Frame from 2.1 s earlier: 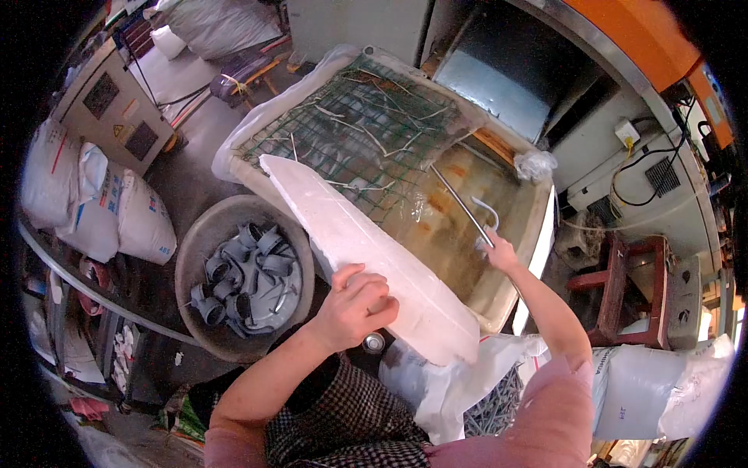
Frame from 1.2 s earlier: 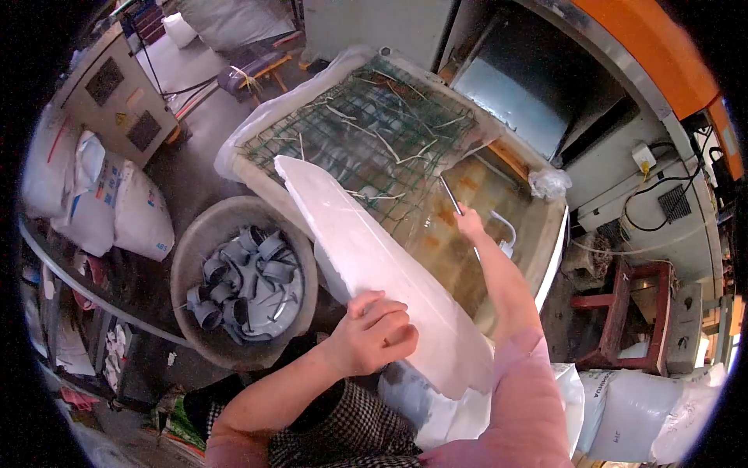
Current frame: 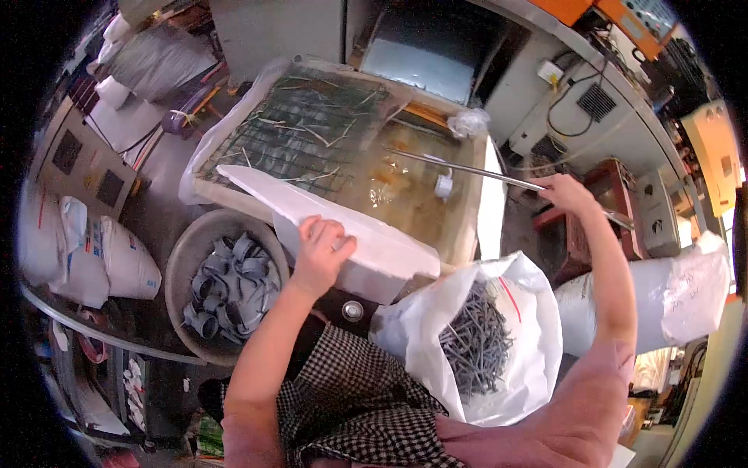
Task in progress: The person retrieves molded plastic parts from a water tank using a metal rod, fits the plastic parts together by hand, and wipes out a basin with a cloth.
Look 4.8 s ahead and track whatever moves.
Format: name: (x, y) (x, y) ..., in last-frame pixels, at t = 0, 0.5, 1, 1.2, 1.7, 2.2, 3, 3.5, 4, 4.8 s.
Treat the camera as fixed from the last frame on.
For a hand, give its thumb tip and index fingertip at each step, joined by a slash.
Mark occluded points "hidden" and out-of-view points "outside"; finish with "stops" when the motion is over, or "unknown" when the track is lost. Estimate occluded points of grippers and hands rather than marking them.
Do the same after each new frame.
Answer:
white foam board: (339, 234) (339, 228) (340, 231) (339, 230) (338, 228) (339, 233) (332, 232) (333, 232) (329, 239) (320, 262)
metal rod: (514, 183) (562, 235) (539, 226) (546, 221) (486, 205) (488, 215) (417, 188) (416, 180) (441, 198) (440, 211)
gray plastic part with curved handle: (443, 183) (446, 183) (412, 172) (403, 168) (378, 163) (371, 162) hidden hidden hidden hidden
left hand: (347, 251)/(351, 241) (350, 255)/(356, 248) (344, 256)/(349, 253) (342, 259)/(347, 256) (344, 259)/(349, 255) (346, 261)/(352, 252) (337, 257)/(340, 249) (337, 253)/(340, 245) (340, 259)/(343, 250) (340, 275)/(344, 270)
right hand: (543, 193)/(534, 183) (590, 248)/(584, 236) (559, 238)/(551, 224) (579, 239)/(572, 225) (510, 218)/(504, 207) (519, 231)/(511, 220) (429, 198)/(426, 189) (432, 188)/(426, 178) (486, 205)/(477, 198) (491, 220)/(482, 212)

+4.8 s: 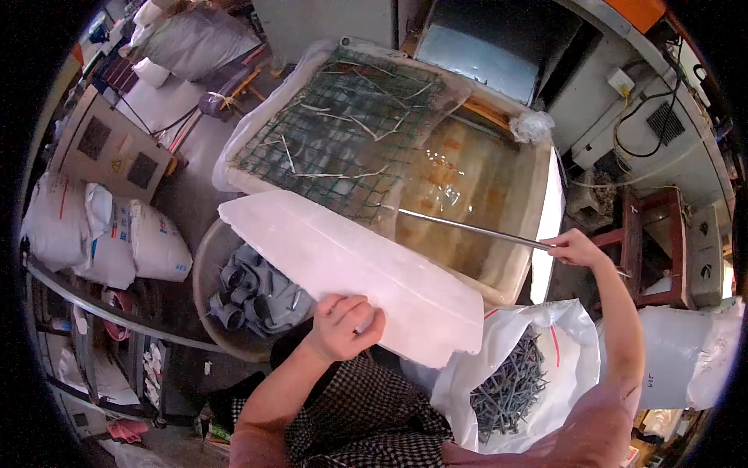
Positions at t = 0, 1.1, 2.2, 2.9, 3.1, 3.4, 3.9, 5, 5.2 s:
white foam board: (356, 274) (365, 260) (396, 218) (392, 203) stops
metal rod: (497, 235) (475, 209) hidden hidden hidden hidden hidden hidden hidden
bunch of gray plastic parts: hidden hidden hidden hidden hidden (219, 307) (188, 316) (176, 336) (185, 323)
left hand: (371, 322)/(376, 319) (370, 320)/(374, 317) (370, 299)/(365, 256) (236, 365)/(229, 358) (226, 356)/(221, 349) (225, 362)/(218, 353) (192, 336)/(188, 334) (157, 351)/(163, 342) (180, 344)/(180, 341)
right hand: (552, 254)/(543, 244) (502, 223)/(496, 212) (514, 256)/(508, 252) (246, 276)/(231, 265) (239, 321)/(216, 299) (225, 318)/(207, 308) (198, 301)/(179, 299) (202, 300)/(174, 292) (211, 281)/(187, 267)

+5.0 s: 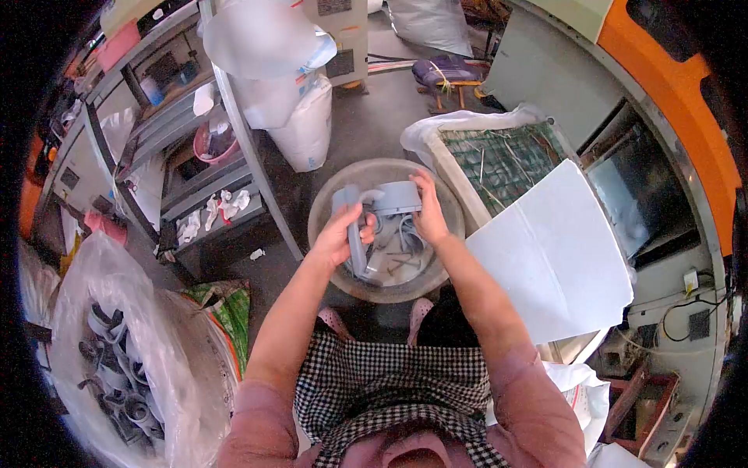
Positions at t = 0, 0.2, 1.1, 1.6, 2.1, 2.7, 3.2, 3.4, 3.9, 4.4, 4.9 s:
bunch of gray plastic parts: (376, 211) (384, 209) (394, 196) (397, 202) (396, 211) (348, 211) (341, 210) (332, 211) (359, 198) (343, 193) (355, 184)
left hand: (356, 204)/(365, 204) (390, 221)/(380, 218) (407, 251)/(400, 222) (403, 254)/(400, 226) (397, 258)/(396, 235) (366, 226)/(355, 219) (338, 214)/(335, 218) (332, 212)/(330, 217) (334, 185)/(353, 197) (348, 211)/(347, 208) (379, 215)/(372, 213)
right hand: (417, 208)/(414, 181) (424, 202)/(426, 175) (394, 200)/(408, 181) (385, 205)/(403, 178) (382, 210)/(395, 191) (417, 234)/(419, 205) (425, 224)/(423, 208) (429, 220)/(424, 205) (404, 191)/(398, 183) (421, 176)/(428, 171) (415, 192)/(419, 186)

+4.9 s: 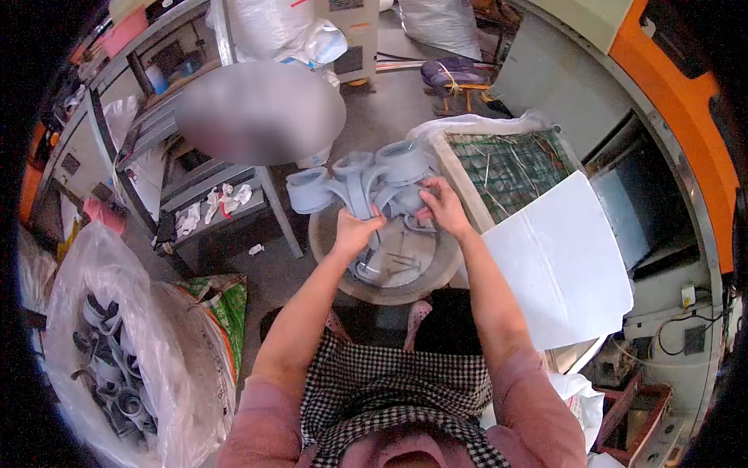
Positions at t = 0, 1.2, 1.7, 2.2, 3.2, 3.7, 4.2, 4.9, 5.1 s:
bunch of gray plastic parts: (360, 185) (130, 254) hidden hidden hidden hidden hidden hidden hidden
bunch of gray plastic parts: hidden hidden hidden (362, 251) (362, 222) (362, 241) (365, 237) (386, 195) (396, 201)
left hand: (383, 218)/(376, 215) (139, 259)/(146, 252) (104, 283)/(89, 285) (382, 273)/(378, 278) (358, 231)/(353, 231) (361, 242)/(359, 245) (354, 228)/(358, 238) (394, 239)/(393, 228) (400, 262)/(395, 243)
right hand: (420, 196)/(425, 189) (403, 225)/(405, 227) (409, 233)/(412, 227) (385, 233)/(383, 228) (367, 222)/(362, 227) (397, 220)/(413, 219) (433, 225)/(439, 208) (420, 218)/(416, 194) (425, 178)/(427, 177)

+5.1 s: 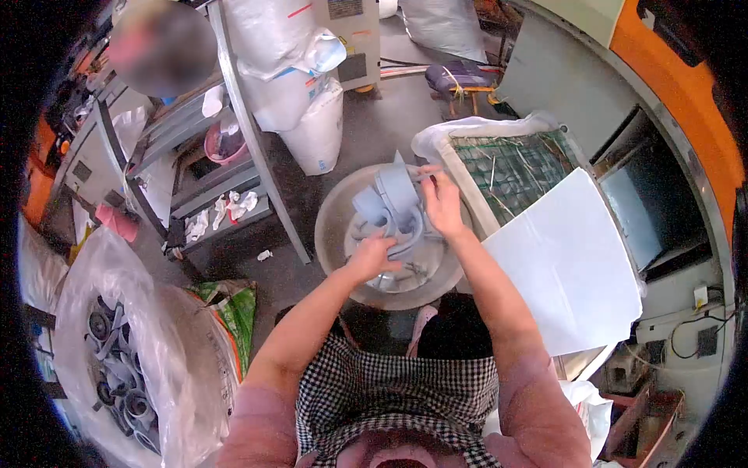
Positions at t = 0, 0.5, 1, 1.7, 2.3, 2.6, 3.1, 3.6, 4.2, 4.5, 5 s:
bunch of gray plastic parts: (393, 205) (391, 200) (396, 197) (390, 194) (364, 195) (367, 193) (327, 204) (71, 311) hidden hidden hidden
left hand: (399, 266)/(394, 248) (412, 265)/(404, 246) (416, 258)/(411, 238) (410, 204)/(413, 208) (384, 190)/(390, 203) (374, 185)/(376, 195) (346, 201)/(353, 217) (91, 338)/(93, 335) (302, 251)/(307, 242) (366, 235)/(365, 230) (363, 241)/(361, 245)
right hand: (420, 181)/(423, 180) (379, 205)/(405, 176) (385, 206)/(406, 179) (411, 193)/(420, 212) (418, 189)/(416, 194) (388, 203)/(392, 213) (354, 222)/(365, 221) (279, 294)/(273, 282) (423, 243)/(424, 234) (431, 241)/(430, 231) (416, 223)/(420, 221)

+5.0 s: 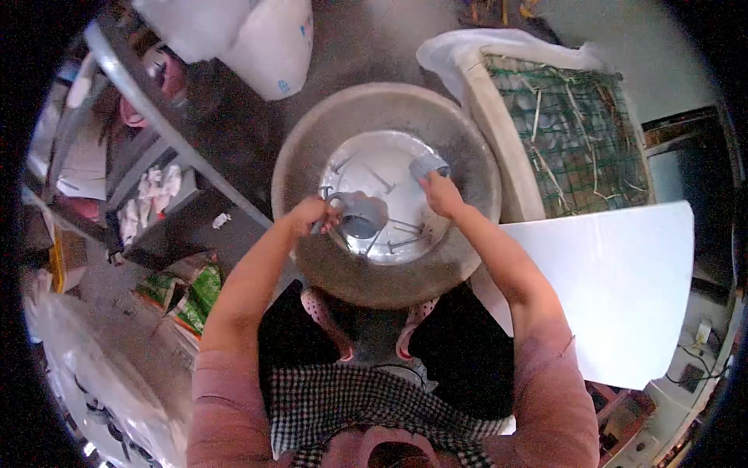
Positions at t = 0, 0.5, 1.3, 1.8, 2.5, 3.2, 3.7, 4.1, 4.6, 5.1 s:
white foam board: (602, 288) (602, 288) (602, 288) (602, 288) (602, 288) (593, 300) (563, 335) (543, 338) (552, 339) (561, 356)
gray plastic ring part with handle: (360, 215) (297, 250) (407, 264) (435, 228) (115, 370) hidden hidden hidden hidden hidden
gray plastic ring part with handle: (428, 170) (383, 202) (391, 207) (436, 195) (114, 234) hidden hidden hidden hidden hidden
left hand: (341, 214)/(338, 217) (365, 254)/(372, 230) (439, 309)/(442, 274) (444, 300)/(442, 269) (182, 414)/(139, 350) outside (606, 429)/(624, 429) (590, 443)/(604, 444) (599, 440)/(611, 441) (617, 452)/(626, 441)
right hand: (421, 184)/(426, 179) (371, 304)/(373, 272) (363, 318)/(371, 254) (408, 259)/(433, 226) (518, 183)/(527, 172) (662, 379)/(672, 376) (613, 384)/(617, 374) (557, 372)/(557, 367) (575, 362)/(576, 359) (589, 317)/(587, 320)

